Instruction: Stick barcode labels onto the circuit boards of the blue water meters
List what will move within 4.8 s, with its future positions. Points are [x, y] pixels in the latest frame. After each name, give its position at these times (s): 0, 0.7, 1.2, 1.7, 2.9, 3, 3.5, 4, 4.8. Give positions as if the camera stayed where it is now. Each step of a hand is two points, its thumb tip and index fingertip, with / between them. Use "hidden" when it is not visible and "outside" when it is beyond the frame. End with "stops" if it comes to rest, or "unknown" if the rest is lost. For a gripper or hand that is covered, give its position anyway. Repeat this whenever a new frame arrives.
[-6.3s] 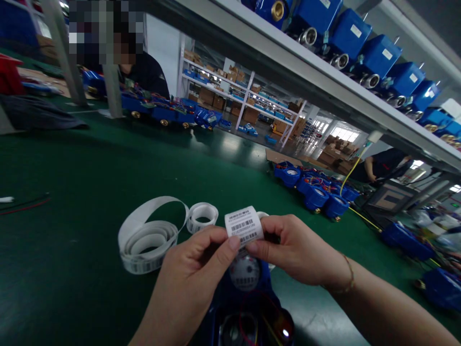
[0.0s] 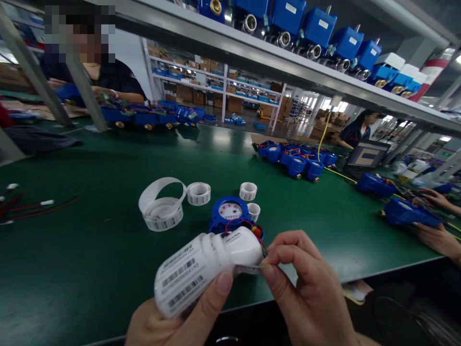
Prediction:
roll of barcode labels: hidden [150, 269] [175, 252] [164, 239] [153, 239] stops
barcode label: [249, 269] [301, 206] [307, 212] [305, 212] [306, 216] [302, 217] [313, 224] [308, 201] [297, 175]
blue water meter: [234, 219] [234, 219] [234, 219] [234, 219] [242, 228] [235, 228] [236, 229] [235, 237] [235, 237]
green circuit board: hidden [273, 267] [273, 267] [273, 267] [276, 263] [269, 264] [275, 262] [278, 244] [265, 204]
right hand: [267, 265]/[263, 273] [302, 237]/[306, 217] [310, 238]/[313, 223] [309, 235]/[311, 222] [285, 280]/[303, 227] [278, 280]/[300, 228] [275, 274]/[309, 234] [290, 238]/[310, 206] [303, 196]/[306, 182]

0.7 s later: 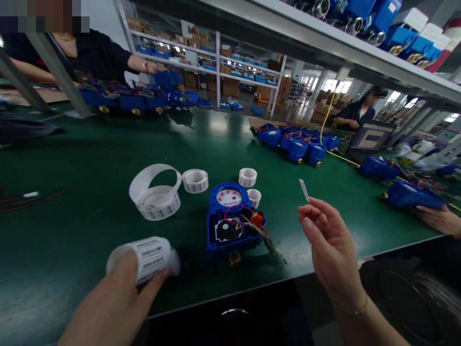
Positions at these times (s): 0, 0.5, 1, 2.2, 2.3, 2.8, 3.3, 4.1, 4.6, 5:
roll of barcode labels: [143, 260] [169, 242] [156, 228] [144, 229] stops
barcode label: [304, 190] [310, 196] [308, 197] [308, 201] [304, 201] [317, 209] [311, 184] [300, 156] [273, 219] [271, 218]
green circuit board: [274, 252] [274, 252] [274, 252] [277, 249] [270, 250] [276, 248] [279, 230] [265, 189] [266, 194] [265, 194]
left hand: [160, 256]/[145, 267] [176, 247]/[180, 243] [168, 229]/[162, 216] [223, 246]/[221, 233] [216, 247]/[217, 238] [217, 244]/[219, 238] [252, 246]/[266, 226] [254, 181]/[251, 187] [250, 185]/[248, 188] [244, 185]/[242, 181]
right hand: [305, 222]/[310, 202] [314, 223]/[316, 208] [312, 220]/[314, 206] [287, 266]/[305, 211] [280, 266]/[302, 212] [277, 261]/[311, 219] [293, 224]/[313, 190] [307, 179]/[311, 163] [274, 206]/[292, 219] [272, 203]/[292, 215]

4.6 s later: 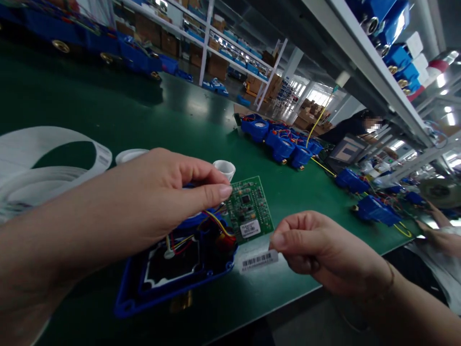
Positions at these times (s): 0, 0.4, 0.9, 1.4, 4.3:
barcode label: [258, 260] [258, 259] outside [184, 342] hidden
blue water meter: [179, 258] [179, 258] [179, 258] [179, 258] [310, 220]
green circuit board: [249, 209] [246, 207] [240, 207] [247, 214] [358, 244]
left hand: [227, 192]/[222, 194] [216, 190]/[214, 182] [218, 193]/[222, 201] [226, 190]/[228, 197] [311, 234]/[296, 207]
right hand: [265, 238]/[287, 257] [263, 234]/[288, 251] [218, 336]/[222, 342] [217, 310]/[214, 325] [345, 231]/[326, 225]

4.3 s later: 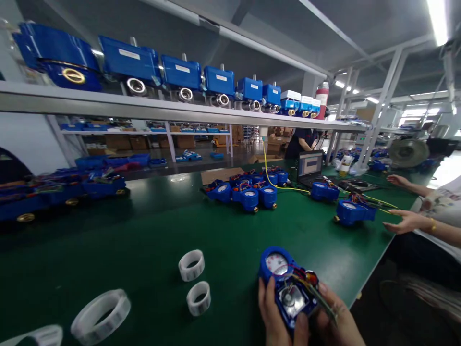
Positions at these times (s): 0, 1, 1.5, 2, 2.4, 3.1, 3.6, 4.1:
barcode label: hidden [322, 218] [333, 225] stops
blue water meter: [287, 285] [313, 213] [322, 219] stops
blue water meter: [247, 198] [246, 191] [253, 226] outside outside outside outside outside
green circuit board: [323, 302] [332, 213] [338, 216] [338, 216] hidden hidden hidden hidden
left hand: [297, 298]/[277, 270] [245, 193]/[242, 197] [248, 229]/[248, 230] unknown
right hand: [317, 283]/[306, 279] [331, 214]/[328, 214] unknown

